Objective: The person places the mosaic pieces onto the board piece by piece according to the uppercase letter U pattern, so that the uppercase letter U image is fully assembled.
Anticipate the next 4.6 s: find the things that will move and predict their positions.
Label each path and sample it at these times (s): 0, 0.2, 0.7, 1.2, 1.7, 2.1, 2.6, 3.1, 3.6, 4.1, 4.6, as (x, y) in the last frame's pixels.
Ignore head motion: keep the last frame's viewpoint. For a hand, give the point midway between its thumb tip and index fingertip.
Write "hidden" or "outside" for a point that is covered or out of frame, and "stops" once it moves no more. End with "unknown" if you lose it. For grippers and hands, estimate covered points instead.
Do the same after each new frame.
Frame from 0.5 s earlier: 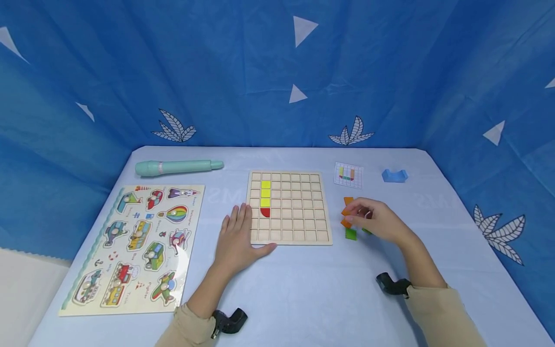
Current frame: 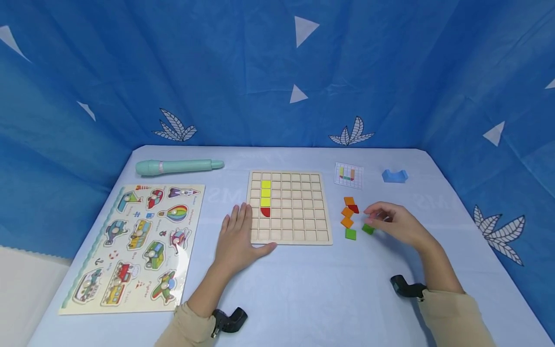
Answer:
green square tile: (369, 228) (369, 228) (369, 228) (369, 228) (369, 227) (370, 226) (364, 222) (336, 213) (300, 209) (280, 210) (276, 211)
right hand: (366, 220) (369, 221) (370, 224) (371, 227) (370, 229) (371, 228) (365, 223) (335, 213) (298, 208) (277, 210) (273, 210)

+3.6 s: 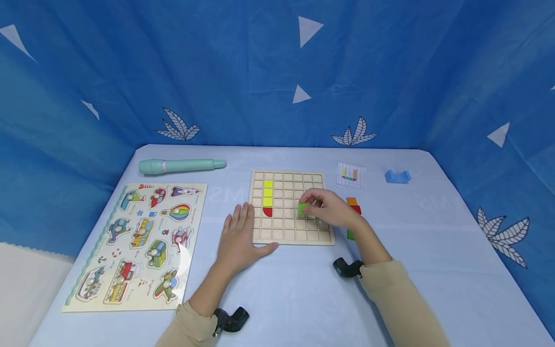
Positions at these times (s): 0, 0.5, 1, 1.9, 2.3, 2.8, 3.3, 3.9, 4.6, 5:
green square tile: (303, 209) (282, 210) (278, 211) stops
right hand: (301, 209) (279, 210) (275, 210) (275, 215) (282, 212) (304, 217) (332, 222) (356, 230) (357, 234) (357, 237)

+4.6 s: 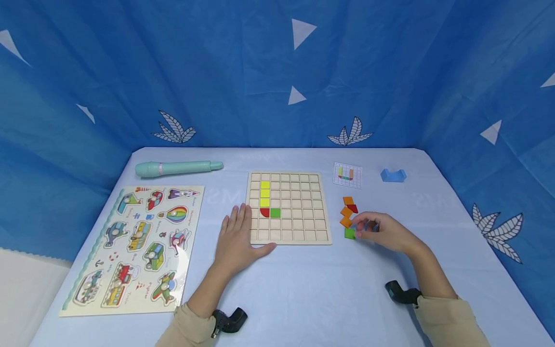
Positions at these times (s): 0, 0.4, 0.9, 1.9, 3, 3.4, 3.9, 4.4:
green square tile: (349, 233) (350, 233) (350, 232) (349, 232) (303, 210) (291, 210) (287, 212) (286, 212)
right hand: (354, 233) (354, 236) (353, 236) (351, 234) (301, 210) (290, 211) (286, 213) (285, 214)

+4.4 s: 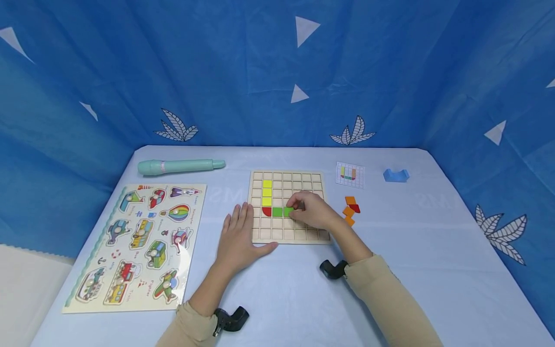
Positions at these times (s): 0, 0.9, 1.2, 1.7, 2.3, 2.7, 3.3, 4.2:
right hand: (287, 213) (321, 207) (337, 207) (355, 205) (359, 205) stops

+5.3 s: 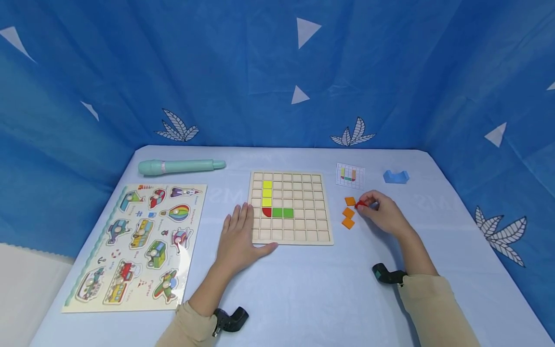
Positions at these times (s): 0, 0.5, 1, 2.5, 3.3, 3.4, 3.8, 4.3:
red quarter-circle tile: (360, 204) (338, 200) (312, 203) (299, 210) stops
right hand: (360, 206) (337, 201) (311, 202) (295, 211) (298, 209) (303, 206) (328, 198) (348, 197)

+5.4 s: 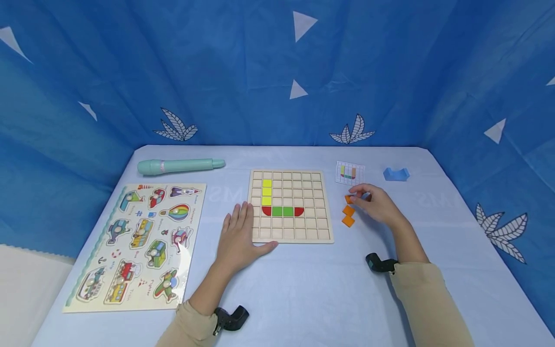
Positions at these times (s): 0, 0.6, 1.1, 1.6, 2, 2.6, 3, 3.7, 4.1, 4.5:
orange square tile: (349, 199) (350, 199) (353, 198) (343, 195) (323, 195) (302, 200) (300, 200) stops
right hand: (351, 197) (351, 199) (353, 201) (342, 196) (321, 195) (300, 199) (297, 199) (297, 200) (295, 202) (304, 196)

